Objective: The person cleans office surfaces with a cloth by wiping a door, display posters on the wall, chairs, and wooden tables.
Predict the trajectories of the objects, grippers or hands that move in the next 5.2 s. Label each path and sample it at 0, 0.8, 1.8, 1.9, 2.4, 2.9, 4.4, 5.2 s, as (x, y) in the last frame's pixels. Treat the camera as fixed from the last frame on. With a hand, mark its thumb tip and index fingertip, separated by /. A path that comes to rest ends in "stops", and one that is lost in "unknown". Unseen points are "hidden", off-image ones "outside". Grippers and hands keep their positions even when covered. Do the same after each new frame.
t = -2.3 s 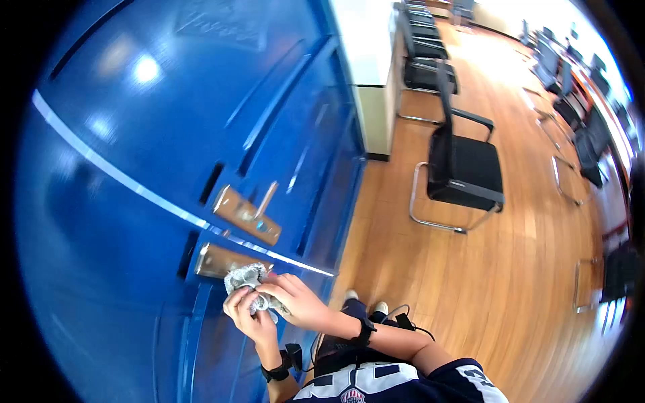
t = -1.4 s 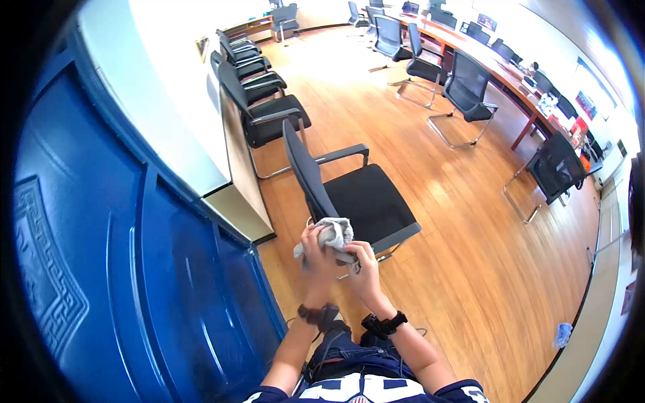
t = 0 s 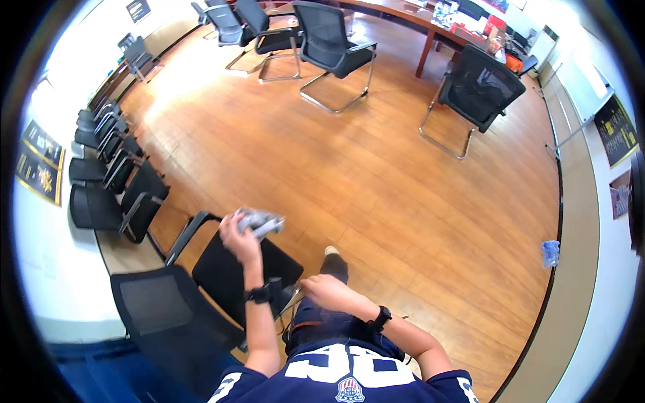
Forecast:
gray cleaning cloth: (260, 223) (317, 75) (186, 39) (178, 39) (160, 41) (142, 57) (96, 98) (46, 142)
left hand: (244, 227)/(242, 217) (351, 74)/(353, 68) (188, 31)/(188, 28) (179, 34)/(179, 30) (163, 34)/(163, 33) (153, 43)/(153, 43) (95, 105)/(90, 106) (47, 146)/(44, 146)
right hand: (310, 293)/(303, 283) (281, 145)/(264, 150) (156, 78)/(152, 108) (146, 75)/(144, 103) (135, 65)/(131, 81) (141, 58)/(137, 69) (96, 98)/(94, 103) (48, 140)/(44, 137)

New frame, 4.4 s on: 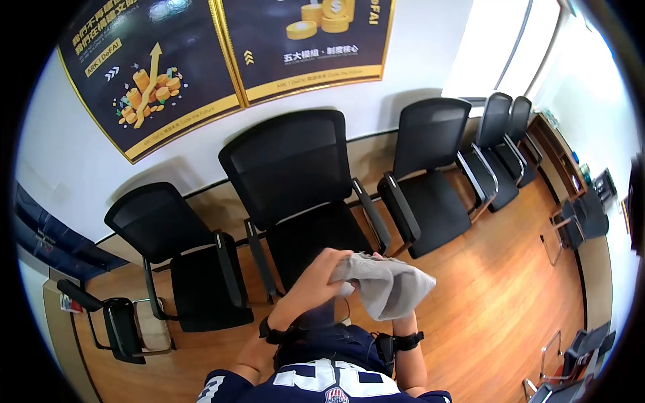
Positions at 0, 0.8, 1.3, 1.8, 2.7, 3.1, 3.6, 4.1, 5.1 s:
gray cleaning cloth: (387, 283) (249, 13) outside outside outside outside outside outside (69, 64)
left hand: (343, 280)/(351, 253) (247, 26)/(239, 13) outside outside outside outside outside unknown
right hand: (397, 278)/(384, 258) (241, 27)/outside outside outside outside outside unknown

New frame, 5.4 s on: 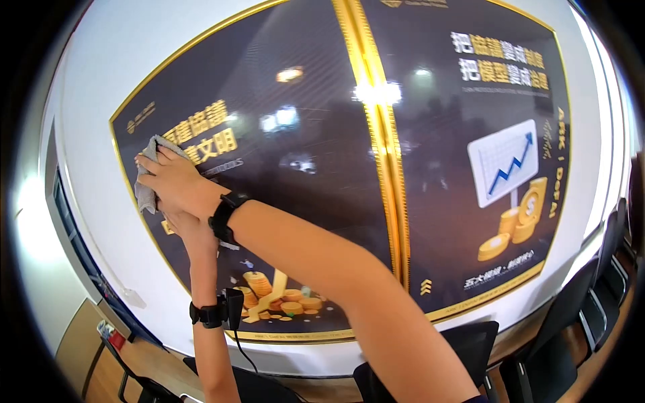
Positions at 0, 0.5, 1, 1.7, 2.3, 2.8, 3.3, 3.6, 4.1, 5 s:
gray cleaning cloth: (153, 174) (337, 104) (487, 76) (548, 80) (564, 106) (540, 114) (310, 122) (188, 182) (170, 262) (500, 155)
left hand: (206, 198)/(173, 186) (387, 134)/(347, 102) (515, 111)/(495, 72) (562, 104)/(550, 72) (568, 144)/(566, 118) (551, 164)/(545, 135) (360, 186)/(332, 148) (238, 225)/(209, 203) (214, 295)/(194, 276) (464, 177)/(485, 135)
right hand: (157, 204)/(142, 184) (318, 116)/(298, 75) (482, 70)/(477, 31) (544, 69)/(543, 39) (565, 110)/(567, 88) (541, 114)/(542, 85) (315, 124)/(290, 70) (186, 188)/(160, 150) (178, 274)/(163, 264) (532, 153)/(553, 139)

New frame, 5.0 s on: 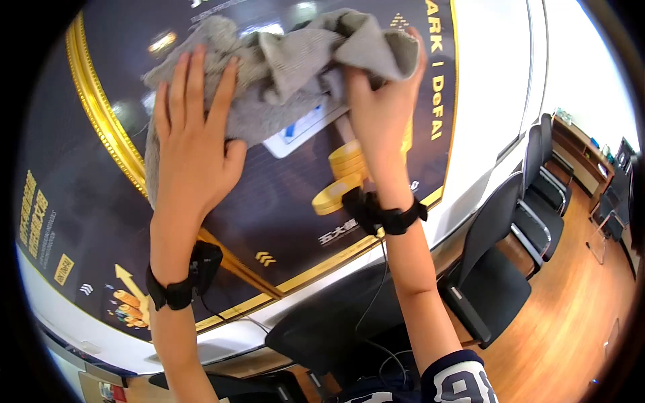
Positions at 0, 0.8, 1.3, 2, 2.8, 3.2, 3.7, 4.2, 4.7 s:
gray cleaning cloth: (277, 81) (429, 75) (403, 137) (158, 217) (125, 322) (159, 327) (211, 239) (408, 139) (427, 192)
left hand: (226, 134)/(237, 64) (438, 117)/(437, 82) (411, 195)/(409, 174) (214, 266)/(184, 253) (162, 341)/(158, 334) (207, 340)/(198, 331) (276, 292)/(249, 273) (411, 199)/(399, 179) (412, 240)/(415, 224)
right hand: (354, 60)/(399, 34) (444, 78)/(451, 52) (393, 155)/(395, 111) (150, 251)/(111, 230) (134, 339)/(115, 335) (170, 342)/(150, 336) (208, 283)/(180, 264) (400, 157)/(399, 126) (421, 203)/(429, 178)

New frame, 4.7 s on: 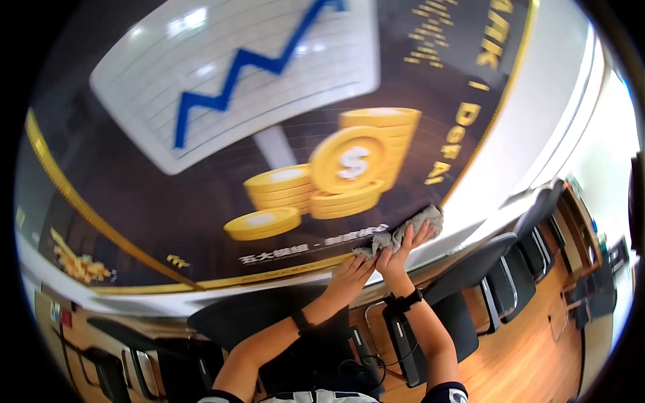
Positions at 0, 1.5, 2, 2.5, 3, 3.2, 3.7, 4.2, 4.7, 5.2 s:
gray cleaning cloth: (401, 234) (167, 290) (217, 300) (253, 360) outside outside outside outside (574, 375) (595, 310)
left hand: (363, 278)/(373, 262) (191, 328)/(182, 313) (210, 320)/(209, 315) (236, 376)/(242, 371) outside outside outside outside (576, 373)/(575, 368) (595, 298)/(593, 298)
right hand: (388, 244)/(408, 223) (169, 311)/(159, 305) (215, 323)/(210, 309) (251, 370)/(249, 356) outside outside outside unknown

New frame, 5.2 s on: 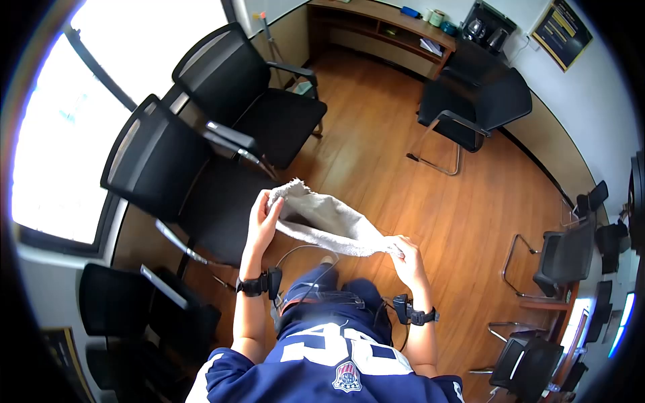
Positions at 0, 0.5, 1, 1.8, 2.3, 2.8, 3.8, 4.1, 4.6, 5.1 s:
gray cleaning cloth: (324, 222) (369, 87) (355, 25) (380, 3) outside (377, 9) (378, 6) (378, 11) (415, 26) (418, 26)
left hand: (283, 199)/(281, 201) (359, 65)/(363, 71) (355, 10)/(360, 18) outside outside (374, 12)/(376, 11) (372, 10)/(374, 8) (373, 18)/(373, 15) (404, 32)/(409, 30) (401, 26)/(409, 25)
right hand: (389, 250)/(386, 241) (394, 106)/(393, 101) (364, 35)/(360, 33) (391, 10)/(390, 11) outside (378, 12)/(381, 11) (376, 9)/(380, 8) (379, 13)/(381, 10) (414, 29)/(417, 26) (416, 33)/(418, 27)

